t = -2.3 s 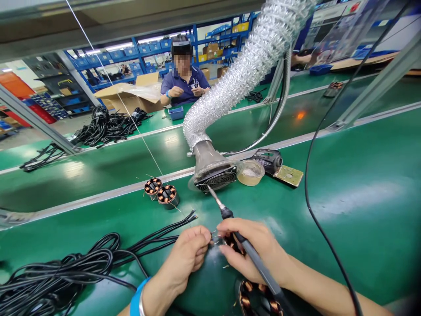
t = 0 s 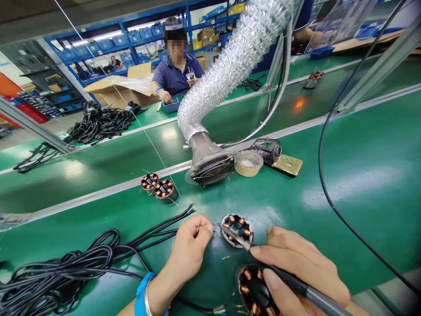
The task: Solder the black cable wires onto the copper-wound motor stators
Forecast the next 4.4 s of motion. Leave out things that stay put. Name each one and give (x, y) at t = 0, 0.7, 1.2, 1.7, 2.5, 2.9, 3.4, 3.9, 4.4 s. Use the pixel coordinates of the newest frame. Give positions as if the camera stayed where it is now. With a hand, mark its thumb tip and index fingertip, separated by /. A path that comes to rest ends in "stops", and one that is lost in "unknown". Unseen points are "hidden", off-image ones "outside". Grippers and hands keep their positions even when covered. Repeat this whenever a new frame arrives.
soldering iron: (293, 281) (293, 280) (294, 275) (286, 255) (249, 250) (253, 247) (251, 245) (254, 252) (294, 274)
black cable bundle: (59, 285) (62, 283) (61, 283) (60, 284) (56, 289) (55, 288) (56, 287) (48, 296) (39, 305)
left hand: (214, 226)/(210, 236) (212, 224)/(209, 236) (212, 224)/(209, 236) (213, 226)/(209, 238) (218, 233)/(211, 244) (220, 229)/(209, 242) (218, 224)/(210, 241) (220, 229)/(213, 247) (221, 233)/(211, 248)
right hand: (270, 270)/(256, 258) (271, 267)/(254, 254) (272, 266)/(256, 253) (267, 246)/(260, 227) (233, 242)/(223, 240) (233, 242)/(228, 237) (236, 231)/(228, 236) (233, 240)/(227, 236) (263, 255)/(252, 237)

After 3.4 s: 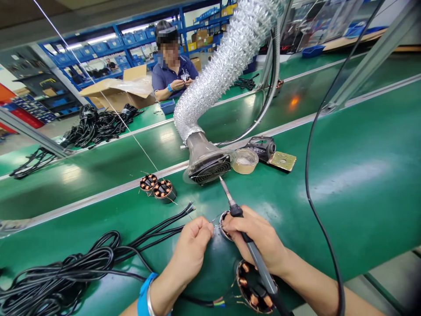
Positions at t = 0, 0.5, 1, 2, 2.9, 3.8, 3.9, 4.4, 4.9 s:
soldering iron: (247, 239) (250, 245) (286, 263) (303, 274) (304, 291) (313, 291) (311, 292) (317, 298) (320, 266)
black cable bundle: (60, 286) (53, 295) (44, 304) (56, 295) (57, 291) (62, 286) (62, 286) (62, 285) (59, 288)
right hand: (233, 227)/(226, 231) (231, 234)/(225, 231) (259, 247)/(247, 230) (271, 261)/(256, 252) (274, 278)/(257, 266) (281, 274)/(263, 260) (279, 275)/(260, 261) (283, 279)/(264, 265) (286, 246)/(273, 233)

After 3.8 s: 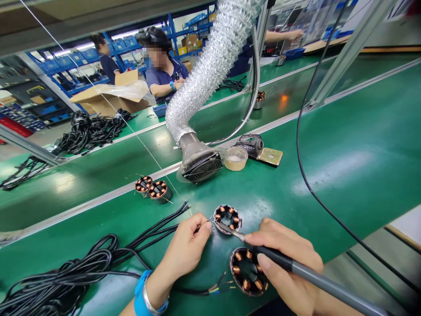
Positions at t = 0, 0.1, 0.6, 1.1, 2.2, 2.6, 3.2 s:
soldering iron: (289, 264) (288, 265) (293, 270) (296, 243) (231, 228) (236, 225) (238, 227)
black cable bundle: (60, 284) (60, 284) (61, 284) (58, 287) (53, 298) (59, 293) (56, 293)
right hand: (264, 255)/(248, 243) (263, 256)/(246, 244) (266, 259)/(248, 247) (269, 231)/(257, 220) (221, 226)/(216, 232) (220, 224)/(219, 225) (224, 231)/(219, 227)

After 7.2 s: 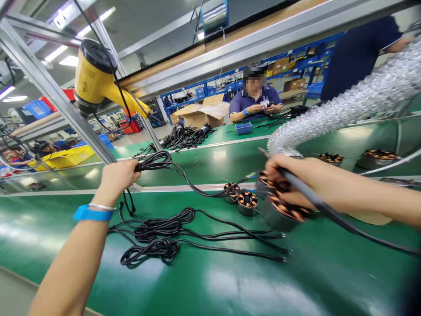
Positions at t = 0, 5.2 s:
soldering iron: (299, 186) outside
right hand: (281, 197)/(275, 184) outside

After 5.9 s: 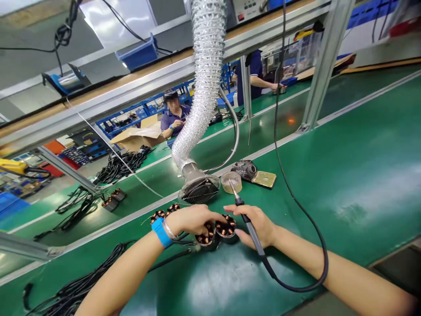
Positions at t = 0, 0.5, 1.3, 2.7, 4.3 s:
soldering iron: (247, 222) (243, 236) (225, 249) (229, 246) (217, 231)
copper-wound motor stator: (226, 228) (233, 245) (213, 264) (217, 256) (202, 253)
copper-wound motor stator: (206, 236) (204, 227) stops
left hand: (206, 229)/(223, 221) (183, 269)/(191, 271) (202, 253)/(201, 257) (210, 273)/(207, 274) unknown
right hand: (239, 229)/(234, 216) (242, 255)/(228, 234) (221, 277)/(212, 250) (228, 269)/(215, 240) (203, 232)/(198, 223)

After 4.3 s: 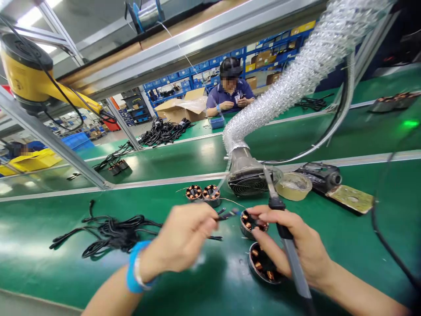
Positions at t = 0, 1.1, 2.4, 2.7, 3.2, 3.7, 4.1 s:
soldering iron: (287, 239) (266, 249) (286, 251) (267, 259) (252, 257) (271, 244) (294, 253)
black cable bundle: hidden (131, 229) (121, 231) stops
right hand: (257, 229)/(259, 219) (240, 239)/(244, 233) (253, 244)/(262, 238) (250, 250)/(246, 252) (245, 245)/(235, 249) (248, 234)/(243, 229) (267, 236)/(255, 224)

